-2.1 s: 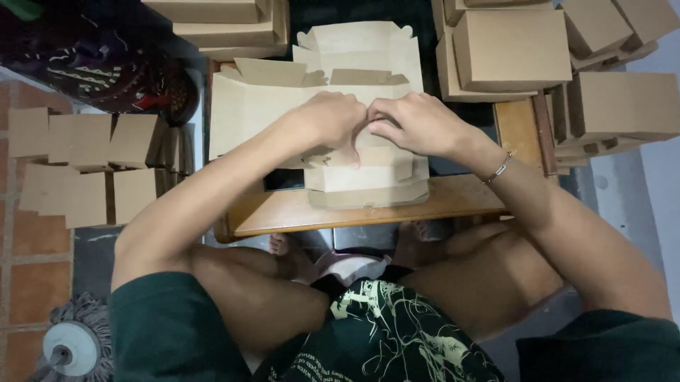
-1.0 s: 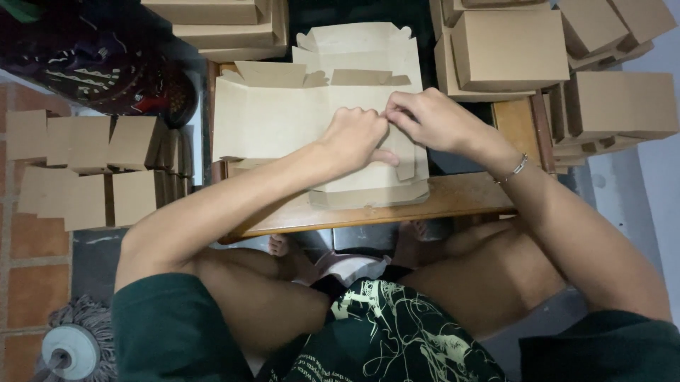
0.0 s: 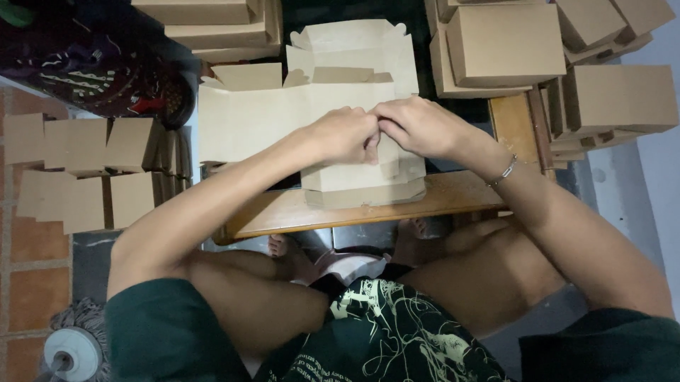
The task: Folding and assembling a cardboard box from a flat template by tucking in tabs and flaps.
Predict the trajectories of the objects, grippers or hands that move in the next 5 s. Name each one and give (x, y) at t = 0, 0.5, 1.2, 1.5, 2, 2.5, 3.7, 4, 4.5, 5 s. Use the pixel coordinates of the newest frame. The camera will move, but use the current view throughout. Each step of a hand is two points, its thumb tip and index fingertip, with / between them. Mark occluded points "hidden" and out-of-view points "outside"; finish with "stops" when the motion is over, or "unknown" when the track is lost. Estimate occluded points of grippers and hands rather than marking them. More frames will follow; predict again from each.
brown cardboard box template: (297, 119) (281, 109) (278, 110) (280, 109) (279, 110) (277, 112) (276, 105) (282, 108) (280, 121) (277, 107)
left hand: (373, 152)/(369, 154) (343, 152)/(343, 150) (361, 161)/(346, 158) (360, 151)/(351, 153) (358, 148)/(350, 143) (356, 160)/(344, 156) (298, 175)/(305, 153) (248, 175)/(252, 153) (244, 158)/(244, 153) (239, 118)/(227, 140)
right hand: (383, 122)/(377, 131) (373, 175)/(370, 149) (366, 155)/(369, 154) (369, 147)/(376, 151) (372, 150)/(383, 148) (368, 156)/(375, 151) (371, 159)/(378, 144) (378, 150)/(380, 139) (379, 159)/(379, 144) (404, 66)/(391, 50)

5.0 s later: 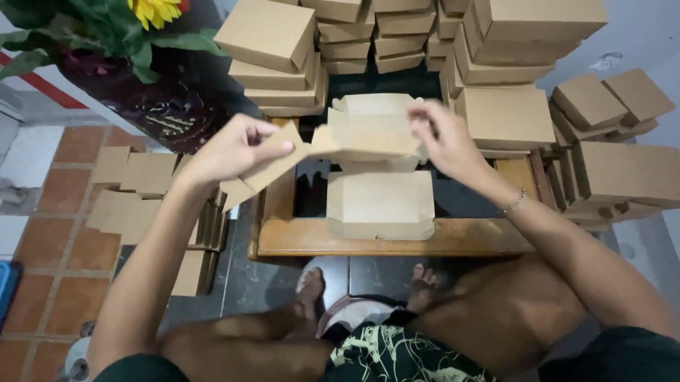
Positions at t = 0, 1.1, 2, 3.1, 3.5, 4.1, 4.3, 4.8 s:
brown cardboard box template: (317, 146) (377, 112) (355, 116) (356, 117) (347, 119) (350, 107) (349, 114) (354, 128)
left hand: (289, 151)/(278, 165) (394, 119)/(390, 105) (379, 129)/(379, 119) (401, 134)/(393, 127) (393, 132)/(387, 130) (385, 139)/(390, 134) (379, 136)/(388, 132) (392, 148)/(393, 142)
right hand: (414, 124)/(404, 112) (403, 213)/(421, 136) (405, 151)/(398, 124) (436, 112)/(423, 98) (416, 125)/(406, 105) (398, 141)/(397, 113) (400, 143)/(398, 119) (406, 140)/(409, 128)

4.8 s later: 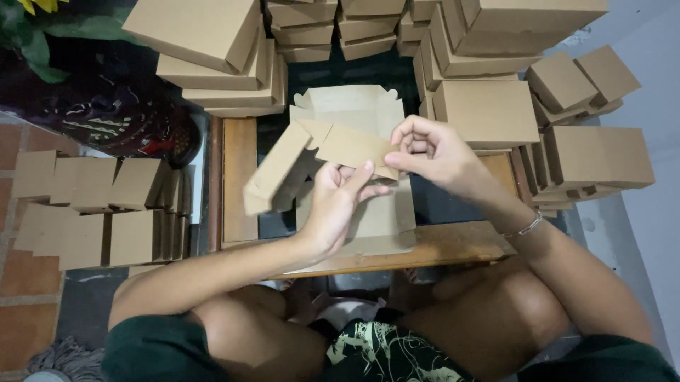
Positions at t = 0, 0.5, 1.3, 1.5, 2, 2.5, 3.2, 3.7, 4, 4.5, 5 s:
brown cardboard box template: (324, 143) (329, 148) (329, 146) (329, 146) (329, 145) (328, 145) (321, 147) (315, 140) (310, 144) (303, 149) (316, 142)
left hand: (370, 166)/(371, 155) (361, 157)/(372, 155) (365, 155)/(374, 160) (365, 155)/(374, 160) (364, 156)/(373, 159) (364, 155)/(374, 155) (368, 157)/(377, 156) (368, 165)/(385, 178) (365, 172)/(384, 185) (370, 169)/(376, 177) (354, 166)/(368, 183)
right hand: (387, 159)/(389, 143) (382, 162)/(394, 150) (385, 156)/(400, 151) (384, 155)/(400, 151) (386, 153)/(400, 150) (385, 151)/(398, 147) (397, 132)/(384, 120) (399, 139)/(392, 119) (396, 149)/(390, 128) (387, 157)/(386, 134) (374, 171)/(383, 132)

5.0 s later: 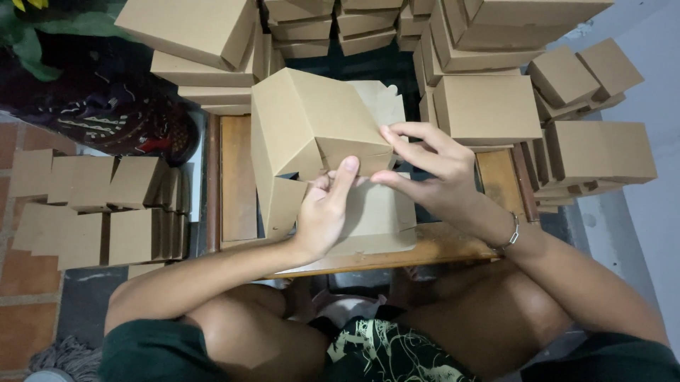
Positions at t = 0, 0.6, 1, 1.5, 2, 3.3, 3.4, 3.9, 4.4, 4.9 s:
brown cardboard box template: (313, 138) (301, 129) (314, 133) (336, 137) (337, 135) (319, 139) (319, 138) (309, 142) (302, 146) (312, 141)
left hand: (353, 163)/(367, 179) (362, 171)/(374, 158) (359, 169)/(378, 163) (349, 145)/(375, 150) (351, 154)/(375, 161) (363, 179)/(377, 186) (362, 178)/(375, 188) (382, 186)/(378, 183) (386, 185)/(379, 161) (369, 187)/(369, 169)
right hand: (373, 167)/(382, 127) (388, 165)/(400, 144) (396, 172)/(405, 168) (388, 173)/(397, 169) (390, 171)/(394, 175) (395, 169)/(401, 169) (397, 169)/(402, 169) (396, 172)/(406, 170) (395, 169)/(403, 167) (377, 177)/(395, 159)

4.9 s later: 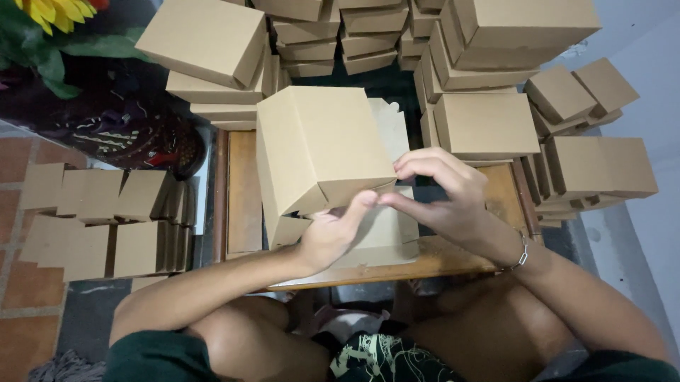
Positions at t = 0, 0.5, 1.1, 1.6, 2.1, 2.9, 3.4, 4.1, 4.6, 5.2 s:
brown cardboard box template: (317, 157) (341, 203) (360, 209) (392, 221) (391, 228) (360, 239) (362, 244) (361, 236) (369, 233) (363, 241)
left hand: (371, 201)/(371, 183) (362, 198)/(356, 186) (384, 198)/(373, 197) (354, 189)/(361, 182) (376, 203)/(377, 181) (370, 170)/(377, 178) (381, 199)/(389, 193) (383, 193)/(396, 163) (385, 182)/(390, 161) (360, 162)/(383, 173)
right hand: (379, 192)/(396, 174) (436, 129)/(415, 120) (437, 144)/(412, 120) (403, 178)/(407, 118) (392, 173)/(395, 128) (384, 178)/(383, 178) (388, 177)/(368, 164) (384, 182)/(391, 148) (404, 152)/(405, 138) (384, 182)/(381, 171)

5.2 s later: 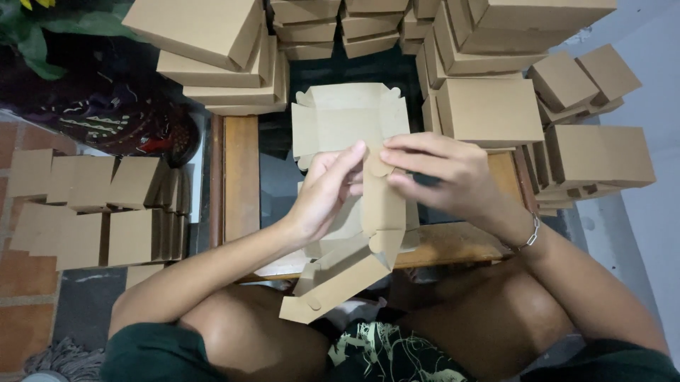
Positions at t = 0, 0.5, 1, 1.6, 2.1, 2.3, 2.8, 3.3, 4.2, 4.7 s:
brown cardboard box template: (367, 231) (366, 235) (376, 242) (343, 229) (364, 183) (365, 184) (355, 162) (360, 155) (364, 164) (366, 167)
left hand: (363, 150)/(387, 162) (359, 152)/(361, 184) (380, 270)/(390, 270) (345, 130)/(310, 175) (356, 130)/(370, 144) (361, 128)/(377, 138) (371, 132)/(381, 116) (381, 127)/(396, 108) (365, 136)/(368, 130) (368, 138)/(373, 139)
right hand: (389, 171)/(386, 159) (394, 175)/(399, 177) (405, 265)/(417, 242) (374, 185)/(375, 179) (365, 129)/(367, 111) (363, 127)/(366, 109) (370, 125)/(377, 103) (379, 120)/(383, 100) (380, 123)/(390, 123) (386, 128)/(398, 125)

